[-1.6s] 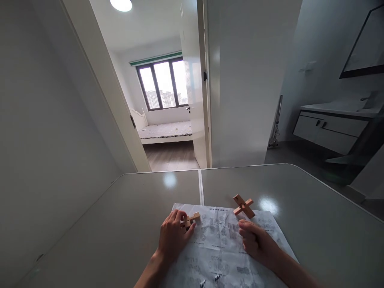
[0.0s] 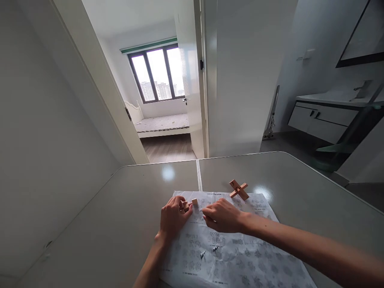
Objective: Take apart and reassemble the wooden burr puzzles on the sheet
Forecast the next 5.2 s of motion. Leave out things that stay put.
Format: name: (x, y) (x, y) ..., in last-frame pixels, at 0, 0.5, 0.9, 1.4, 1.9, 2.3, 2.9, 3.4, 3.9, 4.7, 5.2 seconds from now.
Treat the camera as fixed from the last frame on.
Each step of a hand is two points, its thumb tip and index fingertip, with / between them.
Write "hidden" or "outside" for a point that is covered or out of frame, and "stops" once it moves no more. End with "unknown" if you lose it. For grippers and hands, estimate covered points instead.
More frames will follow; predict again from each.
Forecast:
notched light wooden bar: (191, 204) (177, 188) (163, 185) (177, 187) (215, 200) (220, 207) (236, 223) (235, 233) (246, 232) (248, 228) (248, 227)
notched light wooden bar: (185, 204) (185, 204) (193, 205) (202, 207) (237, 206) (246, 234) (250, 248) (248, 249) (270, 241) (274, 237) (273, 236)
notched light wooden bar: hidden (174, 193) (164, 193) (175, 194) (210, 207) (214, 218) (231, 234) (230, 240) (234, 219) (238, 216) (245, 220)
left hand: (189, 205)/(185, 205) (177, 181)/(178, 189) (161, 182)/(163, 183) (174, 184)/(179, 185) (207, 193)/(218, 198) (211, 197)/(225, 206) (223, 206)/(244, 226) (225, 206)/(247, 225) (230, 214)/(243, 213) (244, 230)/(239, 204) (253, 239)/(250, 212)
right hand: (208, 217)/(212, 222) (195, 203)/(192, 197) (188, 212)/(183, 202) (202, 209)/(196, 202) (228, 211)/(226, 203) (227, 233)/(231, 233) (235, 246)/(229, 229) (235, 246)/(232, 228) (250, 233)/(246, 222) (254, 227)/(258, 240) (253, 227)/(258, 240)

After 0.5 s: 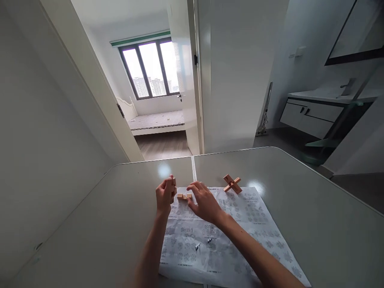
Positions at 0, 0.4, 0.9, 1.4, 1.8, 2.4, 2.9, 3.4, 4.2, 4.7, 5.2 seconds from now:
notched light wooden bar: (172, 185) (158, 183) (172, 184) (210, 195) (215, 201) (230, 217) (229, 225) (239, 224) (241, 221) stops
notched light wooden bar: (185, 198) (190, 200) (196, 202) (228, 200) (236, 226) (240, 239) (238, 240) (259, 232) (262, 228) stops
notched light wooden bar: (169, 190) (159, 190) (170, 191) (204, 202) (208, 213) (224, 227) (223, 232) (227, 213) (231, 210) (238, 213) (238, 227)
left hand: (172, 178)/(173, 186) (156, 180)/(158, 180) (169, 181)/(174, 182) (202, 188)/(212, 193) (206, 192)/(219, 201) (218, 201)/(238, 218) (219, 201)/(240, 217) (224, 208)/(236, 206) (237, 223)/(232, 198) (245, 231)/(243, 205) (239, 218)/(244, 207)
right hand: (190, 199)/(187, 193) (183, 208)/(178, 199) (197, 205)/(191, 198) (222, 205)/(220, 198) (221, 226)/(225, 226) (229, 238)/(223, 223) (229, 238)/(226, 222) (242, 225)/(240, 215) (246, 219)/(250, 231) (246, 220)/(250, 231) (243, 221)/(245, 223)

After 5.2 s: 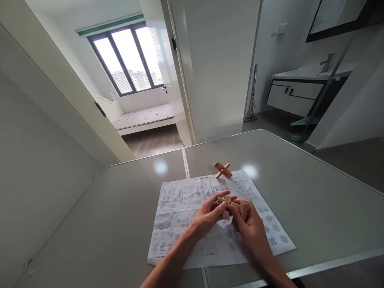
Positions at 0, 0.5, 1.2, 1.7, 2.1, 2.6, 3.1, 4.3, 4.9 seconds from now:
notched light wooden bar: (229, 204) (227, 203) (230, 204) (226, 202) (224, 201) (226, 203) (226, 205) (224, 209) (225, 211)
notched light wooden bar: (244, 208) (241, 207) (239, 222) hidden hidden hidden (243, 211) (239, 211) (239, 211)
notched light wooden bar: (226, 212) (222, 212) (228, 215) (221, 210) (220, 212) (224, 212) (220, 215) (217, 218) (218, 220)
left hand: (226, 203)/(231, 192) (218, 192)/(228, 197) (224, 199)/(231, 199) (220, 195)/(224, 195) (222, 196)/(224, 195) (223, 196)/(226, 210) (222, 197)/(222, 214) (218, 198)/(215, 213) (220, 198)/(215, 214)
right hand: (231, 205)/(233, 207) (230, 205)/(228, 206) (236, 198)/(238, 214) (231, 201)/(227, 205) (231, 201)/(228, 208) (235, 202)/(236, 214) (232, 205)/(232, 213) (229, 207)/(228, 216) (230, 206)/(234, 220)

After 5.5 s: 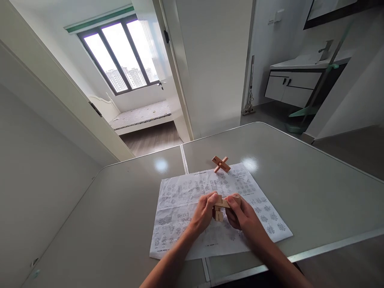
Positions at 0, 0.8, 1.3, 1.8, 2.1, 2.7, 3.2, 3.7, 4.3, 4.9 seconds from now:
notched light wooden bar: (236, 201) (237, 201) (237, 201) (238, 200) (239, 200) hidden hidden (243, 199) stops
notched light wooden bar: (218, 213) (219, 213) (218, 211) (217, 212) (220, 211) (225, 207) (226, 205) stops
left hand: (218, 193)/(213, 206) (219, 193)/(213, 208) (219, 192)/(215, 207) (220, 193)/(214, 207) (222, 193)/(215, 206) (225, 198)/(224, 191) (239, 216)/(230, 193) (239, 215)/(229, 197) (238, 214)/(229, 196) (239, 216)/(231, 193)
right hand: (228, 196)/(232, 209) (228, 196)/(236, 209) (228, 198)/(234, 210) (229, 199)/(235, 210) (230, 197)/(237, 210) (233, 193)/(238, 207) (234, 192)/(232, 202) (233, 195)/(237, 207) (233, 192)/(234, 203) (234, 192)/(233, 201)

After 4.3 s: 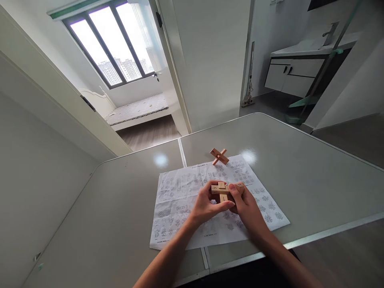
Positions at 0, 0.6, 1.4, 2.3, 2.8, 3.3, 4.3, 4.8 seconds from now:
notched light wooden bar: (221, 190) (221, 188) (217, 183) (209, 178) (215, 181) (215, 185) (213, 185) (217, 191)
notched light wooden bar: (240, 190) (241, 189) (239, 195) (229, 186) (229, 185) (222, 188) (220, 186) (226, 192)
notched light wooden bar: (223, 196) (224, 196) (219, 190) (211, 184) (219, 189) (218, 193) (216, 192) (220, 190)
left hand: (236, 206)/(226, 188) (236, 208)/(228, 186) (232, 199)/(221, 176) (222, 188)/(212, 172) (230, 196)/(218, 175) (226, 202)/(221, 179) (218, 197)/(219, 177) (222, 199)/(224, 182)
right hand: (230, 184)/(231, 195) (231, 184)/(230, 194) (237, 182)/(230, 188) (229, 187)/(228, 182) (230, 190)/(229, 181) (228, 193)/(223, 186) (221, 195)/(224, 185) (219, 195)/(221, 200)

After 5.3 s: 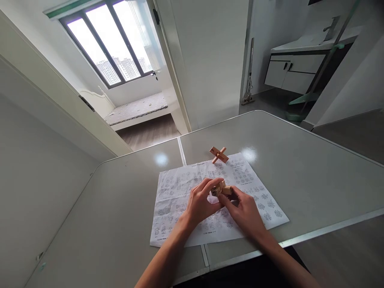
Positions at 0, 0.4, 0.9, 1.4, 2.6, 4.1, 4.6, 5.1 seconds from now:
notched light wooden bar: (220, 188) (218, 185) (218, 195) (221, 199) (224, 198) (220, 185) (217, 192) (216, 196)
left hand: (222, 198)/(223, 181) (224, 200)/(220, 178) (231, 208)/(222, 179) (234, 216)/(227, 185) (237, 212)/(227, 182) (223, 196)/(220, 177) (229, 204)/(223, 180) (225, 210)/(228, 186)
right hand: (219, 194)/(220, 198) (220, 191)/(219, 198) (231, 183)/(224, 197) (229, 185)/(228, 205) (232, 185)/(229, 200) (220, 191)/(222, 193) (225, 188)/(222, 190) (224, 191)/(227, 210)

